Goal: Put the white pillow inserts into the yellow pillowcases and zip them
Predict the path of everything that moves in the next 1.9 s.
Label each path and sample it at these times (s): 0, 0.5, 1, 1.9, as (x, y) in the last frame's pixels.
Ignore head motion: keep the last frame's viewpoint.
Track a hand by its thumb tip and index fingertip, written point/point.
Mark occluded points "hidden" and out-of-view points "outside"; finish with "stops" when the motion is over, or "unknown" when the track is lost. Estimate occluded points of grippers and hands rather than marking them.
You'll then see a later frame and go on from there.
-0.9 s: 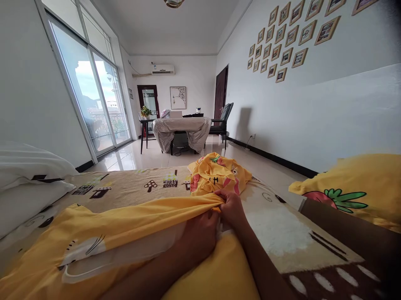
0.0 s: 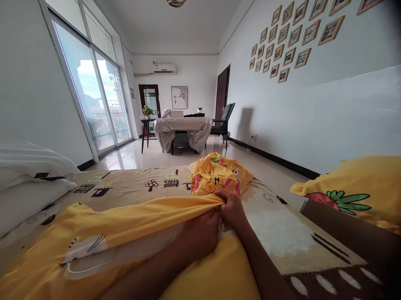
left hand: (215, 225)/(224, 214) (217, 221)/(222, 211) (215, 218)/(222, 213) (216, 215)/(221, 214)

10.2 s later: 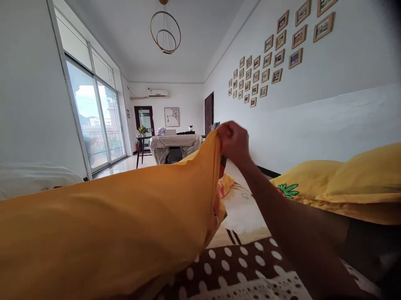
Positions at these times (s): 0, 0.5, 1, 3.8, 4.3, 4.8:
yellow pillowcase with white pillow insert: (116, 221) (121, 227) (141, 218) (99, 219) (107, 207) (110, 220)
right hand: (217, 130)/(218, 131) (207, 167)/(208, 174) (232, 165)/(233, 175) (211, 140)/(210, 150) (209, 135)/(209, 145) (205, 133)/(205, 142)

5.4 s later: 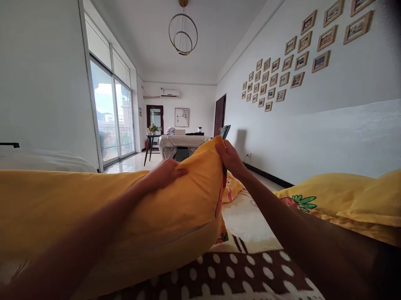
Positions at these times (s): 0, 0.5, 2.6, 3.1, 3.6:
yellow pillowcase with white pillow insert: (122, 225) (124, 208) hidden (121, 220) (122, 220)
right hand: (216, 144)/(216, 151) (214, 203)/(212, 211) unknown

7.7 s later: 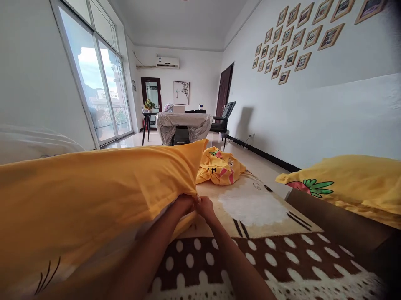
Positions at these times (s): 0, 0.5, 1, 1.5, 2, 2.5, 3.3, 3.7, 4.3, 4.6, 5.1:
yellow pillowcase with white pillow insert: (97, 212) (114, 198) (117, 201) (114, 202) (113, 201) (111, 201) stops
right hand: (196, 203)/(197, 204) (195, 195)/(194, 199) (195, 203)/(193, 203) (195, 203)/(193, 201) (192, 201)/(192, 198) (193, 204)/(190, 204) stops

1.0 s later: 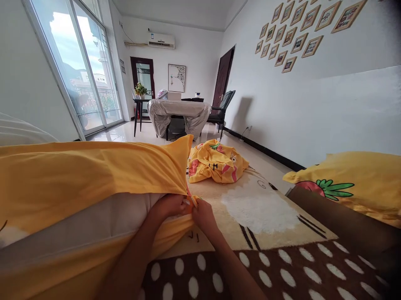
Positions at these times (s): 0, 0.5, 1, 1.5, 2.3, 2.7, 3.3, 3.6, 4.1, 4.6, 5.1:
yellow pillowcase with white pillow insert: (94, 212) (89, 215) (89, 214) (86, 214) (83, 217) (82, 217) (82, 217) (82, 218) (82, 218) (83, 219) (85, 219)
left hand: (182, 204)/(186, 204) (183, 205)/(189, 198) (180, 200)/(191, 197) (189, 202)/(188, 195) (191, 205)/(195, 209) (184, 208)/(195, 207) (186, 212)/(194, 210) (185, 210)/(195, 210) (190, 210)/(195, 210) (188, 213)/(195, 218) (189, 210)/(191, 210)
right hand: (196, 209)/(193, 209) (196, 208)/(193, 206) (192, 206)/(191, 201) (192, 209)/(189, 209) (192, 208)/(189, 208) (192, 206)/(190, 208) (192, 207)/(189, 208) (192, 206)/(190, 208) (192, 210)/(190, 208) (197, 206)/(195, 207) (193, 201)/(191, 202)

